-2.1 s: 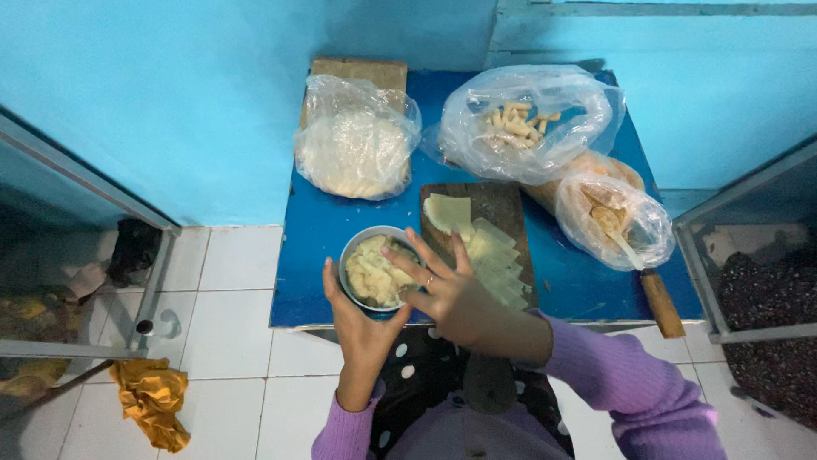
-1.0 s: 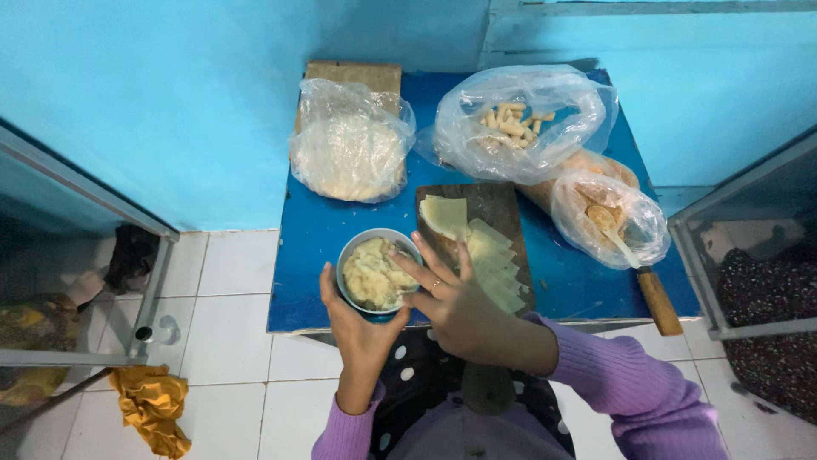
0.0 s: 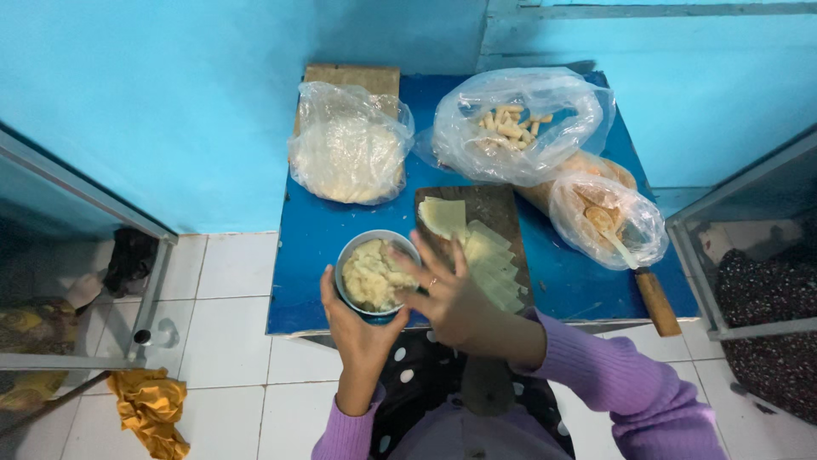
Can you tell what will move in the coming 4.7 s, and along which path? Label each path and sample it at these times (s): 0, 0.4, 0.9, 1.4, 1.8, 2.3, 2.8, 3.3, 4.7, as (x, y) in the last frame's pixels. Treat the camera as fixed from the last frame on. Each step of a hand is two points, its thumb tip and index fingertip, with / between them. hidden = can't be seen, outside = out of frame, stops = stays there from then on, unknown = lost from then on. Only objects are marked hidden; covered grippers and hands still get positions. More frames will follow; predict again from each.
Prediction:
thin pale pastry wrapper: hidden hidden hidden (494, 303) (494, 303) (494, 303) (494, 303) (494, 303) (506, 315)
left hand: (406, 304)/(325, 270) (409, 304)/(327, 270) (409, 304)/(327, 271) (458, 343)/(445, 312) (507, 353)/(509, 339) (521, 410)/(523, 401) (516, 445)/(514, 418) (482, 355)/(486, 342) (480, 328)/(481, 315)
right hand: (431, 319)/(402, 299) (435, 303)/(407, 294) (424, 308)/(405, 302) (514, 287)/(490, 267) (540, 273)/(502, 255) (561, 352)/(554, 306) (531, 366)/(557, 333) (567, 312)/(599, 296) (527, 322)/(560, 288)

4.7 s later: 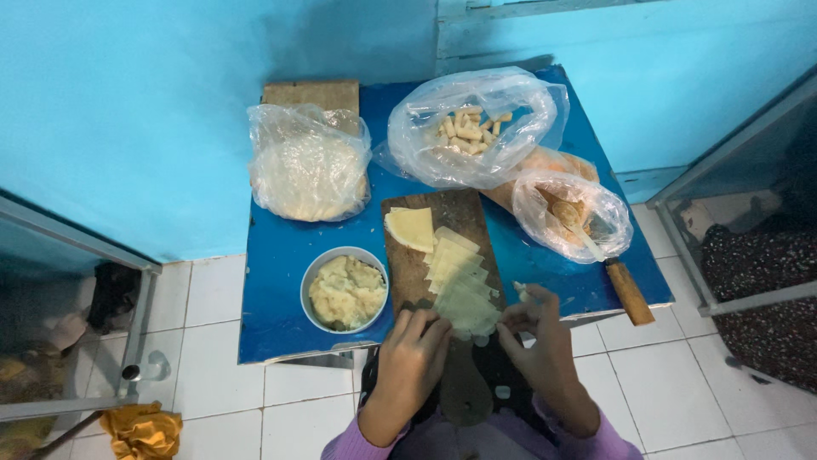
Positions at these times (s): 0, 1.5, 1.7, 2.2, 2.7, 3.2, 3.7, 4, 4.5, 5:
left hand: (447, 339)/(446, 326) (455, 334)/(452, 300) (454, 335)/(455, 310) stops
right hand: (499, 326)/(527, 289) (489, 319)/(473, 298) (483, 321)/(463, 288) (466, 317)/(464, 276) (479, 329)/(459, 295) (475, 301)/(454, 274) (466, 284)/(452, 256) (461, 274)/(448, 244) (453, 277)/(439, 229) (457, 265)/(448, 206)

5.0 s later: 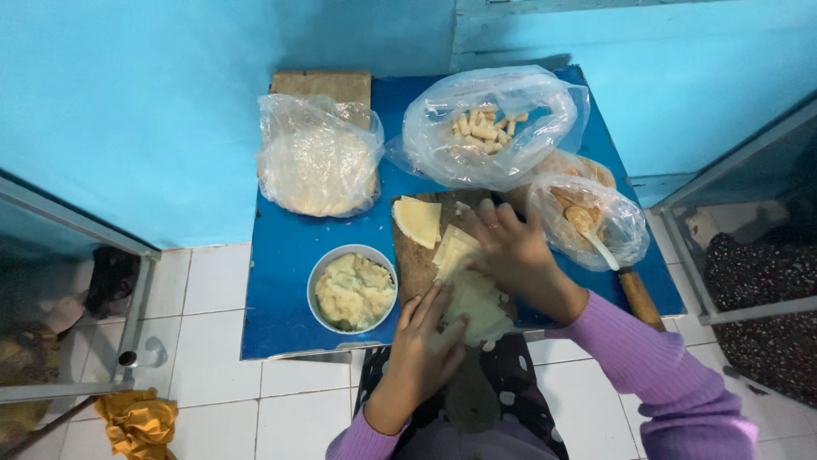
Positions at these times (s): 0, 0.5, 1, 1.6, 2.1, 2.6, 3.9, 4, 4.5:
left hand: (457, 344)/(465, 320) (461, 343)/(465, 321) (461, 342)/(464, 323) (461, 341)/(465, 320) (462, 336)/(465, 320) (458, 351)/(449, 339) (382, 320)/(288, 308) (382, 320)/(287, 309) (378, 322)/(299, 293)
right hand: (469, 269)/(463, 208) (492, 314)/(474, 275) (493, 295)/(481, 258) (488, 330)/(488, 286) (494, 307)/(491, 283) (420, 315)/(400, 278) (412, 322)/(396, 307) (413, 316)/(401, 302) (443, 305)/(438, 280)

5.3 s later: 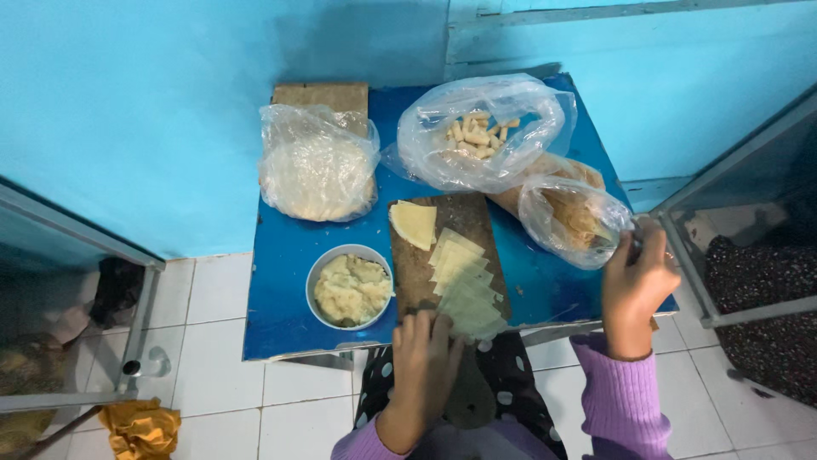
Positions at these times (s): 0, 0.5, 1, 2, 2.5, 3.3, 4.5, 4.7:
white plastic spoon: (603, 231) (587, 223) (603, 230) (496, 309) (495, 320) (593, 241) stops
left hand: (460, 339)/(448, 321) (465, 336)/(449, 328) (461, 332)/(443, 325) (456, 321)/(449, 310) (457, 320)/(450, 303) (459, 321)/(461, 299) (471, 329)/(473, 318) (471, 333)/(471, 319)
right hand: (625, 232)/(637, 225) (604, 228)/(607, 220) (643, 237)/(655, 229) (541, 321)/(550, 304) (542, 331)/(553, 320) (540, 289)/(556, 277) (479, 335)/(492, 316) (488, 342)/(493, 319)

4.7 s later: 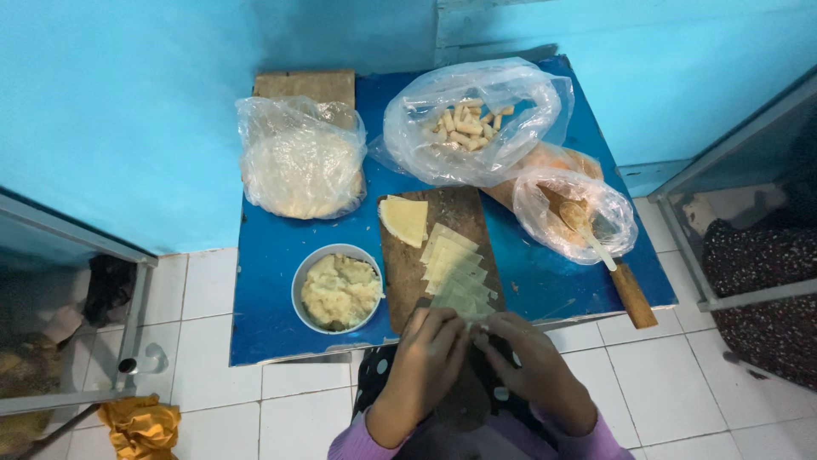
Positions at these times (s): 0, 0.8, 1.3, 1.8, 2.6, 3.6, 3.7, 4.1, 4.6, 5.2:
thin pale pastry wrapper: (471, 327) (467, 314) (462, 315) (457, 299) (453, 302) (463, 274) (471, 271) (483, 291) hidden hidden
left hand: (464, 337)/(463, 323) (456, 325)/(460, 311) (455, 331)/(459, 317) (448, 314)/(454, 302) (445, 319)/(444, 296) (443, 325)/(445, 297) (444, 326)/(443, 300) (452, 330)/(445, 304) (453, 338)/(443, 312) (449, 320)/(435, 318)
right hand: (482, 344)/(487, 321) (475, 318)/(482, 284) (475, 323)/(472, 292) (473, 305)/(462, 284) (467, 304)/(462, 286) (464, 285)/(467, 260) (474, 277)/(486, 249) (493, 298)/(491, 249) (533, 196)/(581, 135) (587, 243)/(611, 223)

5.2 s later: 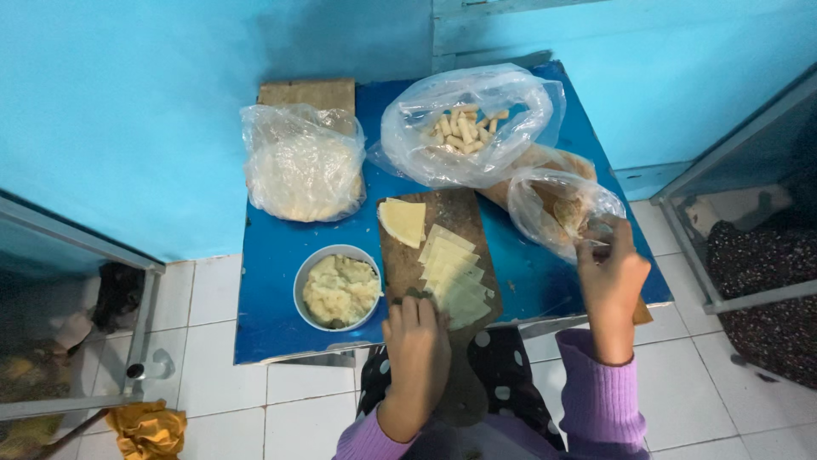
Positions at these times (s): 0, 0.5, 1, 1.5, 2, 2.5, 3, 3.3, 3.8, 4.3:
white plastic spoon: (586, 233) (594, 226) (598, 228) (524, 288) (482, 298) (481, 299) (600, 230) (567, 219) stops
left hand: (445, 316)/(432, 315) (446, 311)/(435, 307) (443, 310)/(434, 309) (438, 316)/(434, 313) (438, 313)/(436, 307) (440, 310)/(437, 306) (451, 316)/(451, 303) stops
right hand: (579, 241)/(601, 220) (604, 227)/(625, 207) (618, 228)/(638, 210) (555, 289)/(565, 265) (515, 304)/(525, 284) (514, 306)/(524, 286) (622, 239)/(657, 222) (573, 238)/(601, 218) (484, 306)/(495, 270) (472, 310)/(483, 284)

